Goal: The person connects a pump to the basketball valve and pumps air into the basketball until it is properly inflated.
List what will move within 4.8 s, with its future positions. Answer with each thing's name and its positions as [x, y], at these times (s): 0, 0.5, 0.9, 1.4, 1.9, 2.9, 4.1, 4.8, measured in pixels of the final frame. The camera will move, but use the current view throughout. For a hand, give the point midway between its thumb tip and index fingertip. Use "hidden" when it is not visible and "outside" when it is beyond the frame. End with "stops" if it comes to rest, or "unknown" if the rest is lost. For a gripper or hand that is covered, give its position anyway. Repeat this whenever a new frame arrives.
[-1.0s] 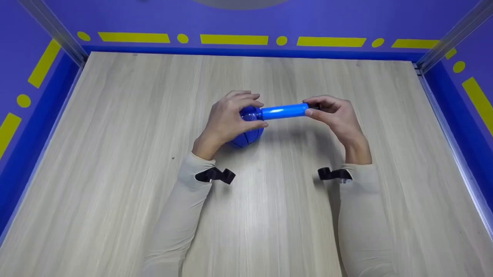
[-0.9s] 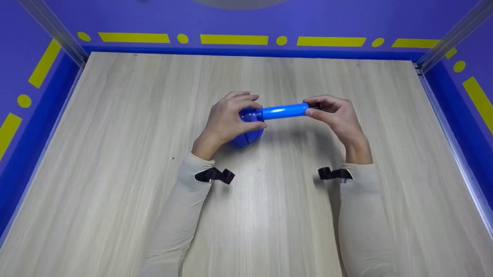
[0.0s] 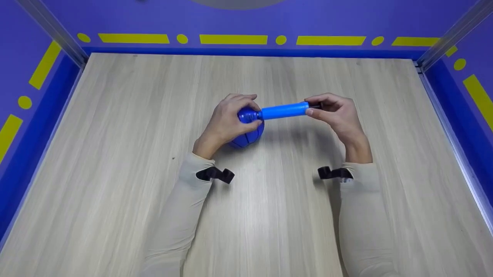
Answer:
blue hand pump: [289, 110] [288, 111] [290, 111] [291, 111] [293, 111] [297, 111] [318, 93] [318, 98]
right hand: [310, 110] [310, 110] [311, 110] [312, 111] [314, 111] [317, 110] [337, 97] [334, 104]

